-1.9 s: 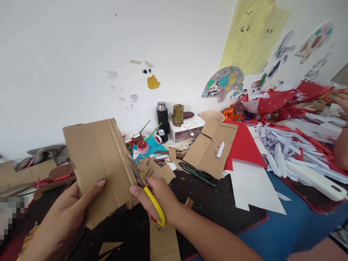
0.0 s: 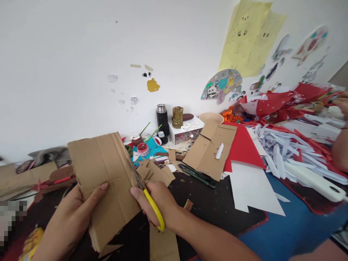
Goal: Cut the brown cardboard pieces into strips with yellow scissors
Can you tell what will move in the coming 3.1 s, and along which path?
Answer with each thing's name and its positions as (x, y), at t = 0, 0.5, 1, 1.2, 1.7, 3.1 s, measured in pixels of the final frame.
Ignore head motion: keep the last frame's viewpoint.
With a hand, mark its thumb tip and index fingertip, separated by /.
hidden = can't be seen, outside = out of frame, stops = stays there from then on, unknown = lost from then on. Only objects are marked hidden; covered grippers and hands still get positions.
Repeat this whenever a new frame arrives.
brown cardboard piece: (105, 186) (101, 186) (101, 190) (99, 189) (73, 183) (121, 205)
yellow-handled scissors: (144, 189) (143, 191) (141, 191) (141, 189) (149, 184) (155, 182)
left hand: (113, 182)/(110, 178) (111, 183)/(106, 179) (108, 180)/(102, 179) (104, 180)/(98, 178) (76, 178)/(66, 175) (123, 199)/(119, 192)
right hand: (129, 190)/(140, 203) (129, 192)/(140, 202) (125, 192)/(134, 201) (123, 194)/(136, 201) (132, 183)/(137, 190) (138, 178)/(140, 180)

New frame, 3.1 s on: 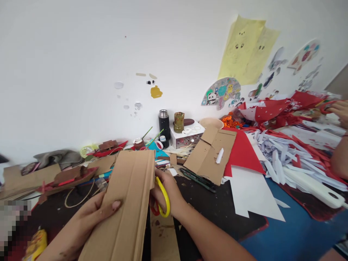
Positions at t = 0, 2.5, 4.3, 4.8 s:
brown cardboard piece: (125, 207) (99, 195) (119, 197) (121, 196)
yellow-handled scissors: (158, 185) (148, 190) (151, 193) (152, 191)
left hand: (128, 200)/(123, 194) (105, 185)/(97, 182) (121, 193)/(120, 190) (128, 193)/(126, 189)
right hand: (141, 180)/(143, 183) (133, 191)/(141, 199) (146, 191)/(139, 194) (146, 189)/(140, 192)

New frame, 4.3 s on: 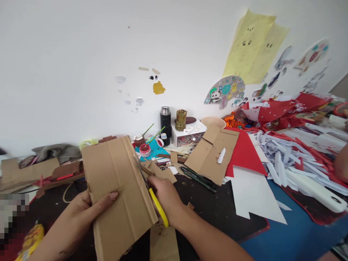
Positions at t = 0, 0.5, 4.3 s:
right hand: (146, 188)/(139, 191) (147, 187)/(140, 189) (143, 194)/(131, 194)

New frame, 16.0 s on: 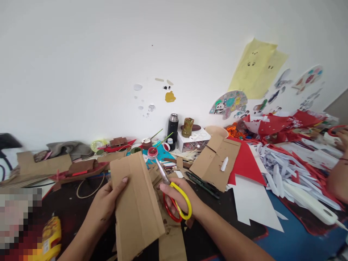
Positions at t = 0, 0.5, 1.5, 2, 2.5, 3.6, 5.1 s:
brown cardboard piece: (136, 204) (151, 192) (158, 176) (148, 199) (152, 191) (119, 168) (101, 165)
yellow-handled scissors: (170, 186) (172, 175) (178, 172) (166, 185) hidden (165, 184) (156, 200)
left hand: (134, 179)/(130, 180) (140, 184)/(140, 187) (142, 185)/(142, 184) (153, 196)/(154, 195) (152, 189)/(148, 187) (129, 176)/(121, 170) (112, 172)/(105, 166)
right hand: (160, 184)/(164, 193) (160, 174)/(162, 178) (169, 168)/(166, 173) (155, 182)/(157, 189) unknown

